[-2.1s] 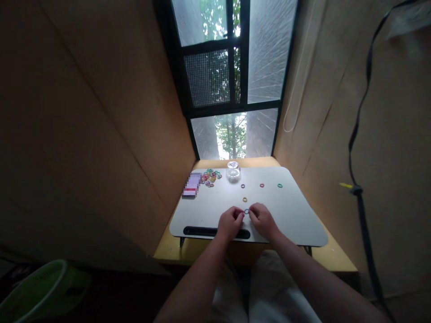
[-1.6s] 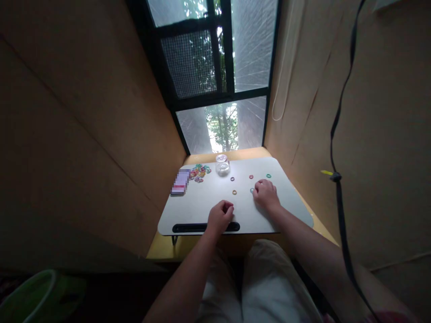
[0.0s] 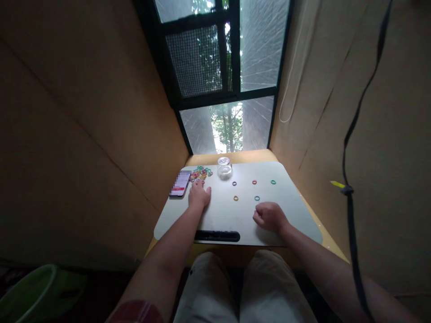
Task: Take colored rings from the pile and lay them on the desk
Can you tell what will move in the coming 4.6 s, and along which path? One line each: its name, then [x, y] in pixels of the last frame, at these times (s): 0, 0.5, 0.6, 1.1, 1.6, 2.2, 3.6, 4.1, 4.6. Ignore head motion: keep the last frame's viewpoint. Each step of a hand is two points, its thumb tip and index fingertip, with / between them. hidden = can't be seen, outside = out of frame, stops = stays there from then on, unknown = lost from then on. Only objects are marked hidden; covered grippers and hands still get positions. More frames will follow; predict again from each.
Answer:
pink ring: [200, 185] [202, 187] [203, 187] [203, 184] [203, 194] [235, 209] [236, 215] stops
left hand: [209, 188]/[203, 182] [205, 186]/[204, 186] [204, 186]/[204, 186] [205, 186]/[203, 184] [203, 195]/[206, 195] [235, 209]/[235, 208] [235, 215]/[233, 216] [235, 217]/[236, 216] [235, 215]/[238, 215]
right hand: [257, 212]/[261, 218] [257, 214]/[260, 219] [257, 214]/[261, 219] [256, 213]/[260, 219] [256, 214]/[259, 218] [237, 211]/[236, 210] [239, 217]/[239, 219] stops

